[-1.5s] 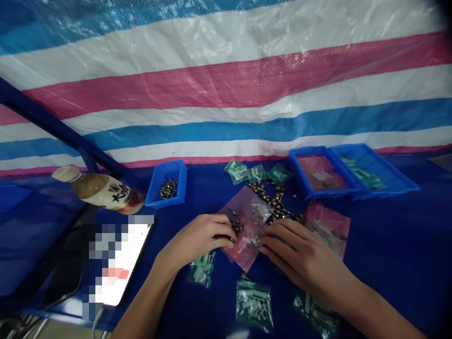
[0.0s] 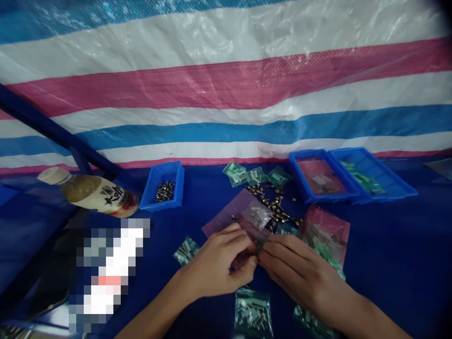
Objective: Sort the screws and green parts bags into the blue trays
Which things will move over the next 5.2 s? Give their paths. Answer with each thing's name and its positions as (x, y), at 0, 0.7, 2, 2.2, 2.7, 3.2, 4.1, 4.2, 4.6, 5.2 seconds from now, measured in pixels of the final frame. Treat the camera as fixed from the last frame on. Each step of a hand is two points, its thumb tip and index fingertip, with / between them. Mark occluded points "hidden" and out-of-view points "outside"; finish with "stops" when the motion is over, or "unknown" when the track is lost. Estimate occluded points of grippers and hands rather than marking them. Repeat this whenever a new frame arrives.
small metal screw: hidden hidden (260, 248) (259, 248) (256, 247) (205, 208) hidden hidden hidden hidden
small metal screw: hidden hidden hidden hidden hidden hidden hidden hidden (233, 223) (261, 250)
left hand: (251, 258)/(248, 263) (169, 189)/(163, 182) (253, 253)/(264, 244) (253, 252)/(264, 243) (259, 251)/(259, 244) (204, 213)/(203, 207) (231, 230)/(238, 224) (233, 230)/(237, 226) (232, 226)/(235, 222) (254, 255)/(263, 248)
right hand: (269, 266)/(258, 261) (271, 258)/(260, 249) (266, 253)/(264, 257) (266, 253)/(265, 258) (266, 253)/(265, 259) (267, 252)/(265, 258) (266, 254)/(259, 253) (266, 255)/(259, 254) (265, 255)/(259, 254) (266, 253)/(264, 258)

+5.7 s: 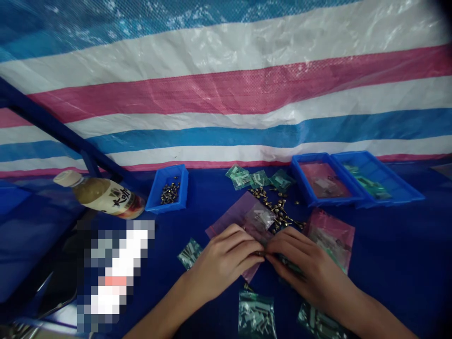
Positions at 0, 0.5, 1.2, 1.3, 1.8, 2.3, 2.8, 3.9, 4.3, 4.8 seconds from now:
small metal screw: (263, 252) (209, 210) hidden hidden hidden hidden hidden hidden hidden hidden
small metal screw: hidden hidden hidden hidden (239, 225) (261, 249) (263, 250) hidden hidden hidden
small metal screw: hidden hidden hidden hidden hidden hidden hidden hidden (237, 220) (264, 248)
left hand: (263, 258)/(267, 253) (207, 219)/(206, 212) (232, 229)/(243, 223) (235, 230)/(244, 225) (238, 228)/(240, 225) (261, 253)/(265, 250) (268, 259)/(262, 257) (229, 226)/(241, 219) (236, 225)/(240, 222) (259, 252)/(266, 247)
right hand: (272, 258)/(265, 259) (273, 254)/(265, 250) (272, 254)/(265, 253) (273, 255)/(265, 253) (273, 252)/(267, 251) (270, 256)/(267, 261) (271, 262)/(268, 268) (272, 255)/(263, 254) (271, 256)/(261, 249) (270, 252)/(265, 257)

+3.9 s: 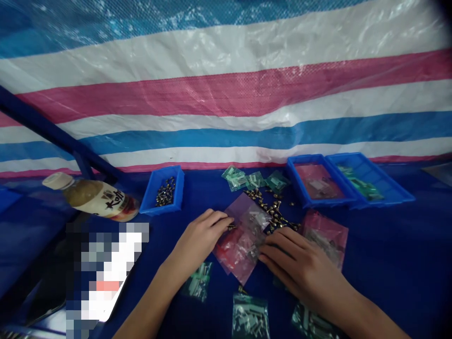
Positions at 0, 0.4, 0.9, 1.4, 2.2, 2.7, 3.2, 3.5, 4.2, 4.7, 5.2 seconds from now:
small metal screw: hidden (232, 223) (258, 251) (256, 254) (196, 213) hidden hidden hidden hidden hidden hidden
small metal screw: hidden hidden hidden hidden (231, 227) (231, 227) (232, 227) (246, 240) (262, 258) (263, 263) hidden
left hand: (225, 229)/(236, 221) (231, 227)/(235, 224) (254, 256)/(260, 250) (258, 261)/(256, 256) (195, 220)/(192, 222) (192, 204)/(191, 202) (232, 230)/(233, 229) (245, 243)/(248, 242) (261, 263)/(259, 256) (262, 266)/(260, 270) (261, 264)/(253, 289)
right hand: (266, 258)/(258, 257) (266, 259)/(255, 252) (264, 255)/(259, 260) (265, 262)/(258, 264) (267, 266)/(257, 260) (270, 265)/(258, 259) (267, 263)/(258, 260) (264, 260)/(255, 247) (266, 262)/(262, 272) (270, 275)/(266, 283) (272, 281)/(259, 273)

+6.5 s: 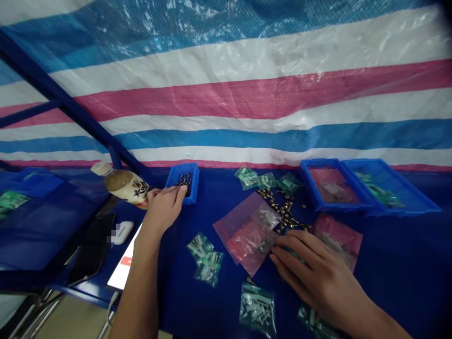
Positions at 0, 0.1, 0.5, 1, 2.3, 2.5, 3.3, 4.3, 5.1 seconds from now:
large pink parts bag: (247, 232) (247, 232) (247, 232) (247, 232) (247, 232) (247, 232) (248, 231) (257, 250) (266, 225)
left hand: (184, 189)/(184, 195) (186, 188)/(184, 187) (199, 193)/(182, 177) (201, 194)/(182, 179) (193, 189)/(175, 175) (204, 199)/(201, 196) (240, 218)/(236, 201) (246, 228)/(243, 230) (239, 210)/(239, 212)
right hand: (281, 258)/(273, 255) (280, 258)/(273, 254) (278, 258)/(271, 254) (279, 259)/(271, 255) (277, 255)/(270, 252) (277, 251)/(268, 240) (275, 249)/(263, 237) (278, 255)/(279, 250) (289, 234)/(288, 234)

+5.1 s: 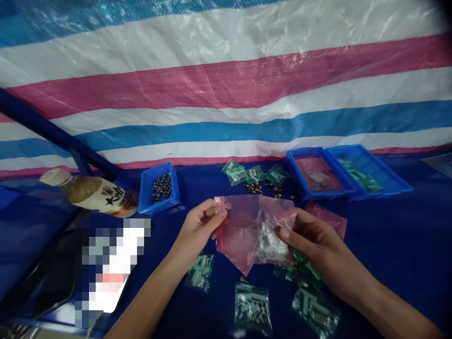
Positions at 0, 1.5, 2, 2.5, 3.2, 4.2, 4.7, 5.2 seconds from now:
large pink parts bag: (254, 229) (260, 238) (260, 233) (270, 260) (263, 238) (270, 240) (343, 176) (318, 163)
left hand: (227, 209)/(227, 211) (251, 237)/(248, 246) (257, 248)/(249, 241) (266, 270)/(255, 269) (247, 226)/(248, 222) (254, 235)/(253, 238) (245, 223)/(250, 226) (247, 224)/(254, 231)
right hand: (280, 231)/(279, 230) (272, 241)/(266, 224) (274, 233)/(269, 233) (271, 260)/(274, 256) (271, 252)/(275, 256) (272, 253)/(276, 276) (337, 183)/(329, 182) (325, 157)/(309, 168)

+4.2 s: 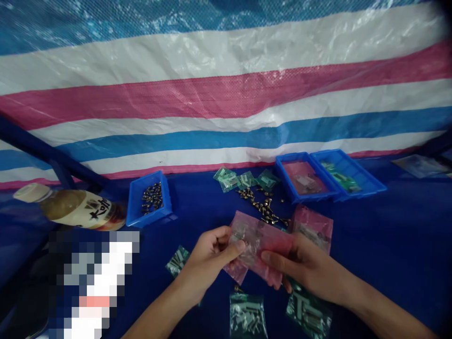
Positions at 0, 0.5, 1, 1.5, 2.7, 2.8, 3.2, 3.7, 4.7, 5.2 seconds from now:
large pink parts bag: (260, 247) (320, 183) (301, 170) (301, 174) stops
small pink parts bag: (237, 267) (237, 267) (237, 267) (237, 267) (237, 267) (237, 267) (237, 267) (238, 257) (228, 240) (252, 251)
left hand: (246, 242)/(246, 245) (237, 230)/(243, 233) (239, 231)/(246, 238) (240, 236)/(247, 240) (234, 236)/(237, 235) (229, 233)/(231, 234) (240, 243)/(225, 234) (237, 240)/(234, 244) (227, 233)/(224, 234) (248, 256)/(248, 248)
right hand: (263, 259)/(269, 283) (320, 187)/(313, 187) (309, 163)/(296, 173) (333, 184)/(330, 179) (300, 201)/(295, 180) (297, 199)/(292, 176) (287, 200)/(282, 178) (254, 238)/(247, 219) (251, 259)/(248, 245) (257, 251)/(254, 253)

